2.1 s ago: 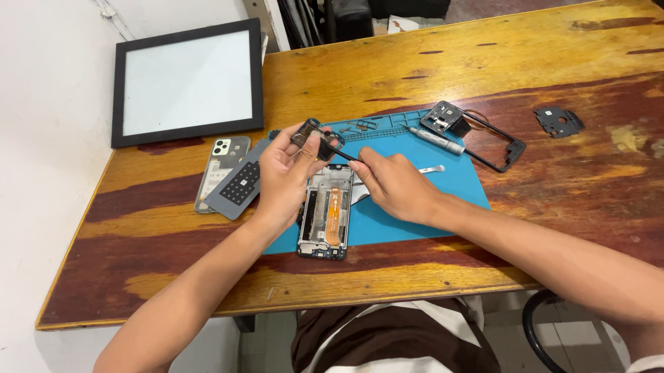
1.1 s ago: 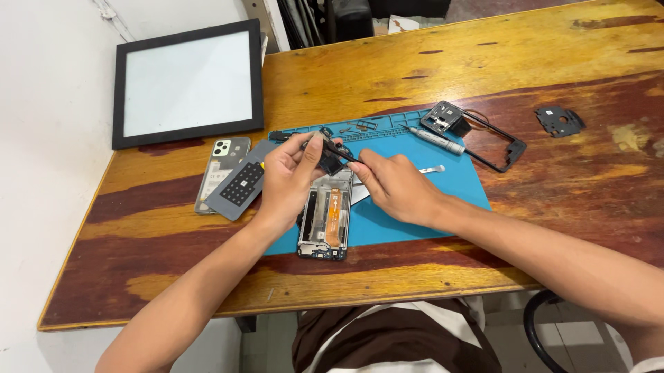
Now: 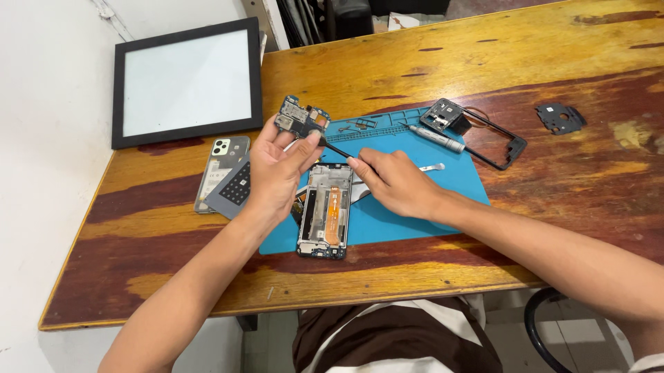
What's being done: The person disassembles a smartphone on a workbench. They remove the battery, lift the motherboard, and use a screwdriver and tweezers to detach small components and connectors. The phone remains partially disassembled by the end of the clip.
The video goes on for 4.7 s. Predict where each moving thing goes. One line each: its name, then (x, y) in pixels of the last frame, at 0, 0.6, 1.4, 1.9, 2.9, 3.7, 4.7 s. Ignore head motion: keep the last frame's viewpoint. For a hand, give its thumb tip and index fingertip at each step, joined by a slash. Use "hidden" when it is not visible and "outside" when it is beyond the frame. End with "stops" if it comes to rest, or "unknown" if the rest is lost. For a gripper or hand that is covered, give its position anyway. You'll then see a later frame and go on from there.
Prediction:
smartphone motherboard: (302, 118) (318, 128) (304, 123) (333, 139) (309, 127) (310, 136) (314, 134)
left hand: (317, 137)/(307, 112) (313, 138)/(324, 127) (316, 134)/(309, 121) (326, 143)/(339, 141) (316, 137)/(317, 129) (318, 137)/(316, 136) (316, 139)/(319, 131)

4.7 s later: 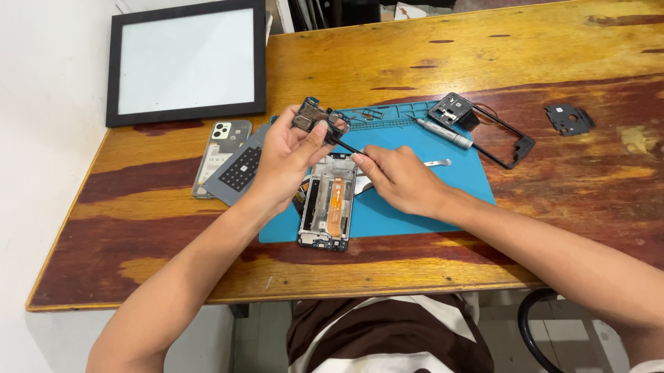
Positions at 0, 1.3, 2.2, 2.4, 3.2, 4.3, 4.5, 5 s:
smartphone motherboard: (321, 119) (324, 118) (339, 135) (333, 126) (302, 116) (311, 135) (329, 138) (328, 146)
left hand: (323, 125)/(325, 116) (323, 127)/(326, 102) (322, 123)/(344, 120) (321, 125)/(333, 107) (325, 130)/(301, 104) (326, 127)/(321, 126) (324, 126)/(334, 127) (326, 127)/(336, 129)

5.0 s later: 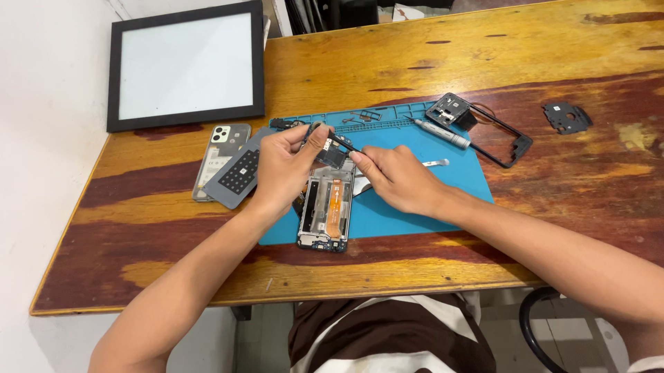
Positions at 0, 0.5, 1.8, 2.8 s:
smartphone motherboard: (328, 148) (332, 128) (325, 121) (340, 137)
left hand: (325, 129)/(335, 131) (326, 129)/(333, 112) (325, 137)/(325, 110) (329, 133)/(340, 117)

